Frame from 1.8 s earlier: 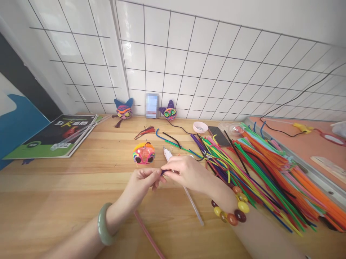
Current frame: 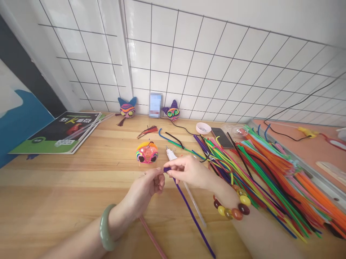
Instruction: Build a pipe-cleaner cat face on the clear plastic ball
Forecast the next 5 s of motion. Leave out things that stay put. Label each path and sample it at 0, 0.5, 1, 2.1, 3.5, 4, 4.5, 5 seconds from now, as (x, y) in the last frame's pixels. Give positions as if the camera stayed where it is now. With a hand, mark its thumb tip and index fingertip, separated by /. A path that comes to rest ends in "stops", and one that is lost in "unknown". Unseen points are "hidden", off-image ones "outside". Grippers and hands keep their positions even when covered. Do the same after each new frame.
left hand: (162, 168)/(163, 181) (164, 169)/(158, 182) (161, 165)/(157, 178) (159, 166)/(160, 172) (166, 169)/(165, 173) (163, 166)/(163, 172) (162, 166)/(163, 171) (165, 169)/(167, 179)
right hand: (169, 172)/(162, 170) (168, 172)/(159, 168) (162, 168)/(156, 162) (163, 171)/(156, 172) (170, 171)/(168, 178) (167, 169)/(166, 177) (165, 169)/(163, 170) (170, 174)/(168, 177)

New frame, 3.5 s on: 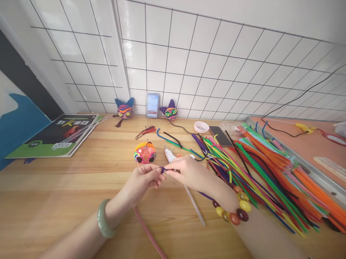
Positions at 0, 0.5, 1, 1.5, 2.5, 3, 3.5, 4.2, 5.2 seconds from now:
purple pipe cleaner with coiled end: (163, 170) (159, 167) (161, 167) (164, 173) (162, 168) (125, 142) (126, 143) (140, 150) (167, 175)
red-handled scissors: (212, 165) (212, 165) (212, 165) (212, 165) (212, 165) (212, 165) (212, 165) (232, 167) (184, 189)
bent yellow pipe cleaner: (230, 176) (230, 176) (230, 176) (230, 176) (230, 176) hidden hidden (244, 193) (180, 216)
left hand: (163, 169)/(163, 173) (161, 166)/(161, 172) (160, 166)/(161, 171) (163, 169)/(164, 179) (162, 168)/(165, 172) (125, 143)/(127, 143) (126, 144)/(128, 144) (141, 152)/(141, 154) (168, 174)/(169, 178)
right hand: (168, 171)/(166, 178) (165, 169)/(164, 177) (163, 169)/(161, 170) (168, 174)/(166, 177) (169, 168)/(164, 170) (189, 149)/(186, 152) (216, 163)/(211, 160) (228, 170)/(228, 162) (176, 195)/(175, 191)

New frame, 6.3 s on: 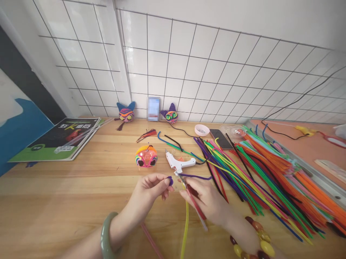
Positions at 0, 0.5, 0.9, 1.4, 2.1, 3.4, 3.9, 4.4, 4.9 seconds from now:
purple pipe cleaner with coiled end: (170, 181) (170, 181) (174, 188) (177, 192) (178, 191) (164, 172) (162, 171) (164, 174) (165, 174)
red-handled scissors: (190, 193) (218, 169) stops
white hot glue gun: (177, 163) (177, 163) (177, 163) (177, 163) (177, 163) (185, 172) (201, 181) (197, 182) (196, 183)
bent yellow pipe cleaner: (187, 224) (217, 186) (223, 178) stops
left hand: (171, 179)/(172, 184) (171, 179)/(172, 182) (177, 187)/(179, 191) (180, 191)/(179, 198) (179, 189)/(178, 195) (167, 171)/(163, 174) (163, 170)/(161, 173) (167, 173)/(163, 177) (168, 173)/(164, 179)
right hand: (182, 191)/(183, 195) (218, 167)/(220, 169) (178, 201)/(175, 186) (177, 196)/(177, 194) (178, 194)/(177, 193) (188, 177)/(183, 165) (190, 189)/(186, 186) (186, 188)/(181, 187) (184, 188)/(182, 189)

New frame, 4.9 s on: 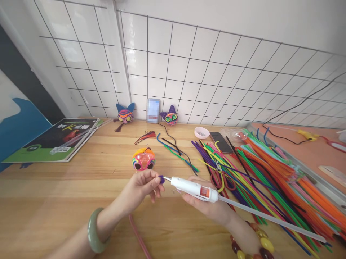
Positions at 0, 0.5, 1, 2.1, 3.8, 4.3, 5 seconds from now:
white hot glue gun: (194, 189) (194, 189) (194, 189) (195, 190) hidden (196, 190) (186, 186)

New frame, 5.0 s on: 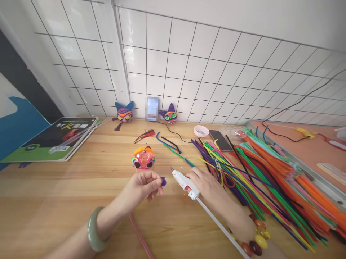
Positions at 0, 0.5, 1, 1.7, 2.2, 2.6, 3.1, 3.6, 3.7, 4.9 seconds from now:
purple pipe cleaner with coiled end: (163, 181) (165, 186) (172, 198) (174, 200) (174, 201) (173, 199) stops
white hot glue gun: (185, 184) (183, 186) (175, 183) stops
left hand: (164, 180)/(161, 187) (167, 183)/(163, 190) (174, 194)/(170, 201) (176, 197)/(172, 204) (177, 196)/(173, 203) (176, 196)/(172, 202) (175, 195)/(171, 201) stops
right hand: (192, 186)/(186, 182) (199, 191)/(182, 178) (177, 205)/(176, 190) (177, 203)/(177, 201) (177, 203)/(178, 202) (177, 201)/(177, 201) (177, 202)/(176, 200) (176, 204)/(175, 199) (176, 203)/(174, 198) (176, 201)/(177, 199)

